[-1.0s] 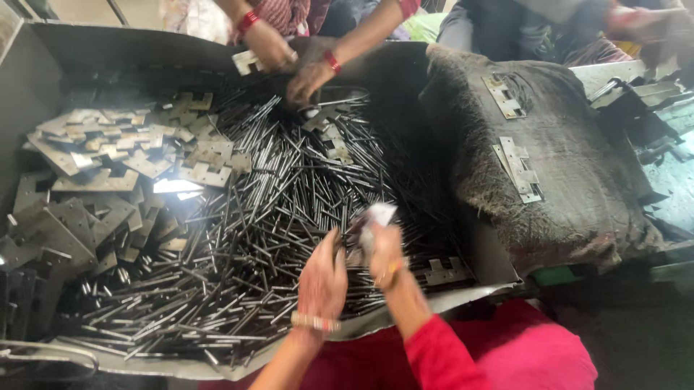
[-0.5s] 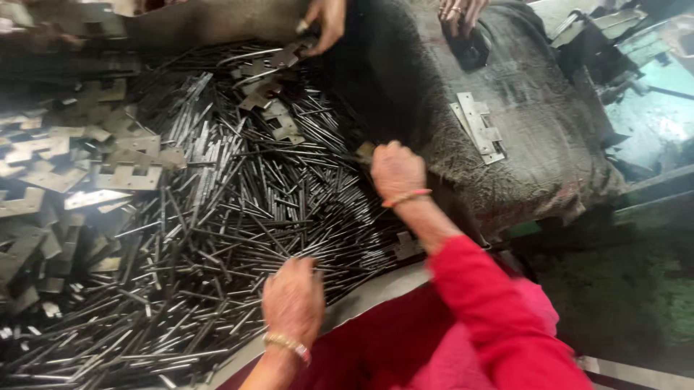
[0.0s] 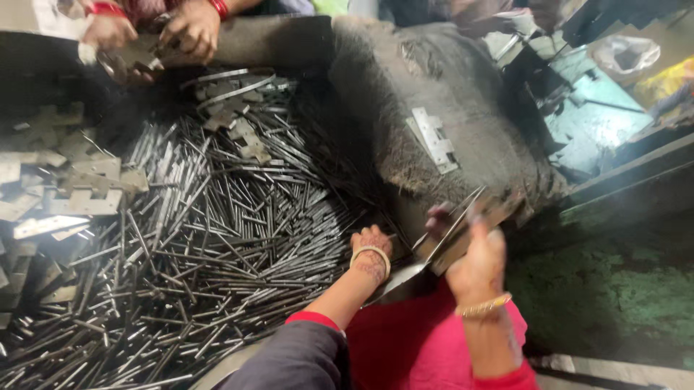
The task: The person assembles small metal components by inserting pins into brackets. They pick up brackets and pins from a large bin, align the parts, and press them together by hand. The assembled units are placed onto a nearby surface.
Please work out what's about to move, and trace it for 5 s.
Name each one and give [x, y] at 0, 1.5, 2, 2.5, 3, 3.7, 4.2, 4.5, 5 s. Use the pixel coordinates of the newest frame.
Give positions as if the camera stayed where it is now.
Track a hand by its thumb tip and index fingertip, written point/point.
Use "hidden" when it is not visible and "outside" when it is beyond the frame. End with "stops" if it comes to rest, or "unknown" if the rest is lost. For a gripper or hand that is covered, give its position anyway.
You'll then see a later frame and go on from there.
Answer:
notched metal hinge plate: [464, 231] [371, 177] [414, 159] [451, 144] [451, 144] [451, 144] hidden hidden hidden
notched metal hinge plate: hidden [376, 178] [417, 160] [456, 144] [456, 144] [456, 144] hidden hidden hidden
shiny notched hinge plate: hidden hidden hidden hidden hidden outside [252, 270] [291, 209] [233, 212]
left hand: [383, 251]/[382, 247] [290, 298]/[253, 263] [271, 291]/[266, 252] [248, 296]/[235, 267] [130, 249]/[130, 253] [19, 233]/[19, 230] [257, 329]/[252, 295] [281, 325]/[264, 295] [275, 315]/[269, 308]
right hand: [477, 210]/[462, 204] [391, 182]/[395, 169] [427, 102]/[473, 74] [309, 308]/[289, 271] [277, 295]/[280, 265] [283, 312]/[284, 288] [260, 246]/[235, 255] [291, 175]/[279, 187] [231, 223]/[240, 213]

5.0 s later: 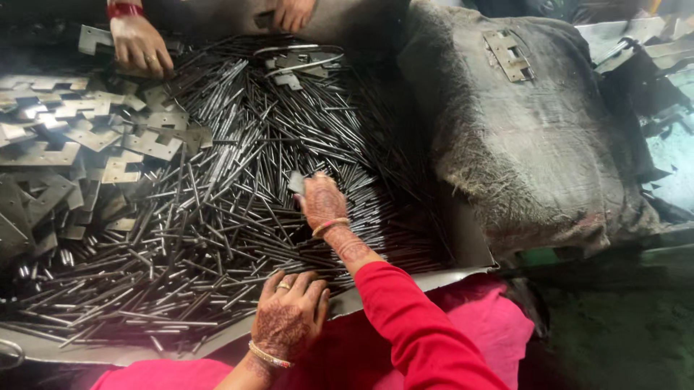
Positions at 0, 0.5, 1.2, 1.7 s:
shiny notched hinge plate: [300, 186] [350, 208] [362, 189] [307, 194]
left hand: [327, 291]/[323, 283] [329, 296]/[318, 299] [334, 292]/[317, 302] [319, 249]/[306, 257]
right hand: [297, 197]/[307, 188] [355, 188]/[342, 184] [353, 196]/[351, 198] [290, 199]/[281, 183]

